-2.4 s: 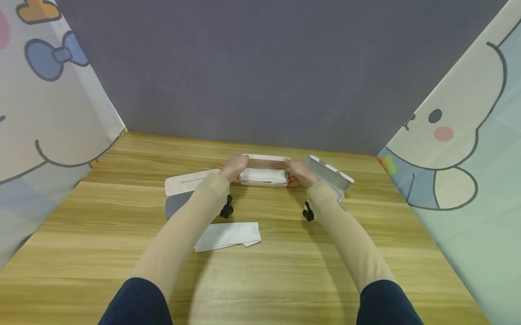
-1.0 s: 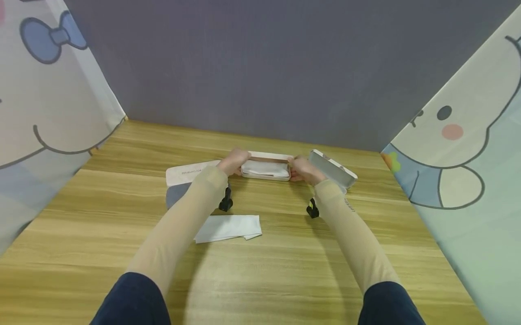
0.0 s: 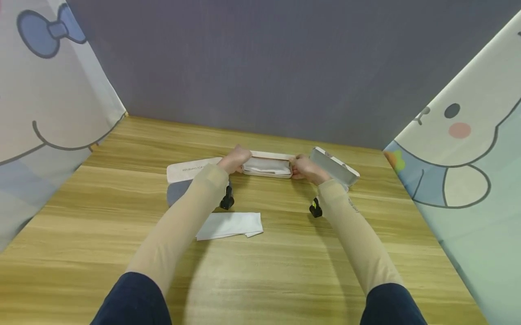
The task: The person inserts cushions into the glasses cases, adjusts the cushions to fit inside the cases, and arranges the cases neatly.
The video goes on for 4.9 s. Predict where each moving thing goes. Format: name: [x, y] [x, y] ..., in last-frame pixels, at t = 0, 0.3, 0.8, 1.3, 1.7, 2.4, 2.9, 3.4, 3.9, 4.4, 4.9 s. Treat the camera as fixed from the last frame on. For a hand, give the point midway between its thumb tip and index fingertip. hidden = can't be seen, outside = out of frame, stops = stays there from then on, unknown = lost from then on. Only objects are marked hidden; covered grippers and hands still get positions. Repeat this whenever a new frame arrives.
left hand: [241, 151] [241, 151] [240, 152] [242, 154] [241, 155] [240, 157] [241, 161] [241, 164] [239, 160] [239, 160] [244, 163]
right hand: [291, 159] [290, 161] [289, 163] [287, 166] [287, 167] [289, 169] [289, 172] [288, 171] [285, 167] [284, 163] [289, 164]

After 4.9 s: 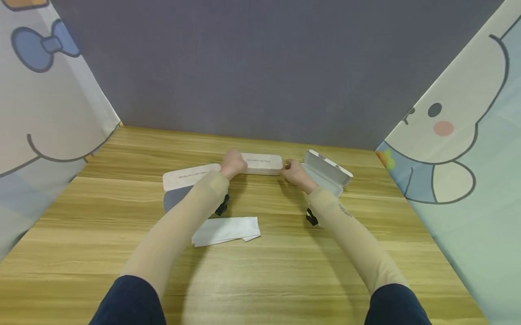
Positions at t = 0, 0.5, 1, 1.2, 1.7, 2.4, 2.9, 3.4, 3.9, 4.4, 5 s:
white glasses case with gray pattern: [326, 174] [326, 174] [326, 174] [326, 174] [326, 174] [323, 176] [323, 176] [322, 179] [315, 183] [305, 184] [300, 188]
left hand: [239, 167] [263, 151] [285, 153] [292, 152] [304, 155] [310, 155] [311, 154] [308, 155] [301, 162] [284, 162] [280, 167]
right hand: [283, 166] [307, 167] [331, 172] [339, 176] [346, 185] [352, 184] [349, 182] [348, 182] [341, 181] [330, 181] [326, 184]

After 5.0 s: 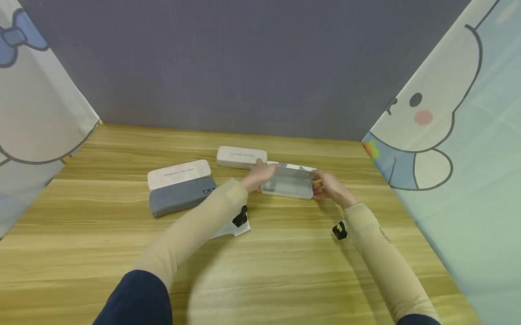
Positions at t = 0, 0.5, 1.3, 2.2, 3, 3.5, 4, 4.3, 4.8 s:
white glasses case with gray pattern: [287, 181] [276, 183] stops
folded white cloth cushion: [226, 229] [226, 229] [226, 229] [226, 229] [216, 225] [219, 224] [242, 208] [257, 200] [272, 186]
left hand: [268, 162] [254, 162] [226, 164] [188, 220] [180, 232] [184, 228] [208, 211] [227, 202] [246, 183]
right hand: [313, 176] [301, 177] [305, 162] [245, 206] [242, 222] [245, 222] [269, 210] [286, 202] [300, 187]

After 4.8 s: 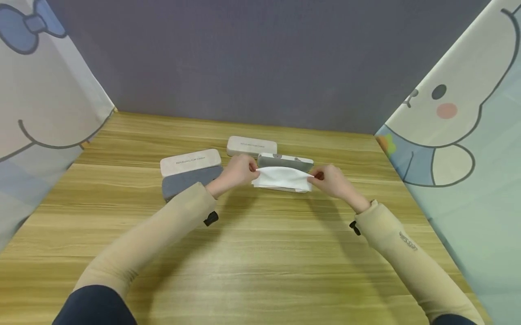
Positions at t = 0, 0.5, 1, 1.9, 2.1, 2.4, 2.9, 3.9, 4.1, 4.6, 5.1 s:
left hand: [256, 174] [257, 174] [254, 175] [255, 175] [254, 175] [253, 174] [260, 167] [261, 156] [261, 157] stops
right hand: [311, 180] [311, 180] [309, 181] [307, 178] [307, 178] [308, 176] [311, 167] [308, 167] stops

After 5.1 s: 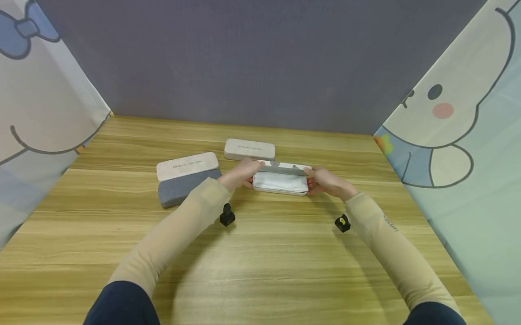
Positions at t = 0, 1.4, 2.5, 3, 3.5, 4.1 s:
left hand: [261, 162] [259, 167] [257, 170] [257, 172] [258, 176] [256, 180]
right hand: [304, 172] [304, 178] [305, 180] [308, 179] [304, 184] [303, 185]

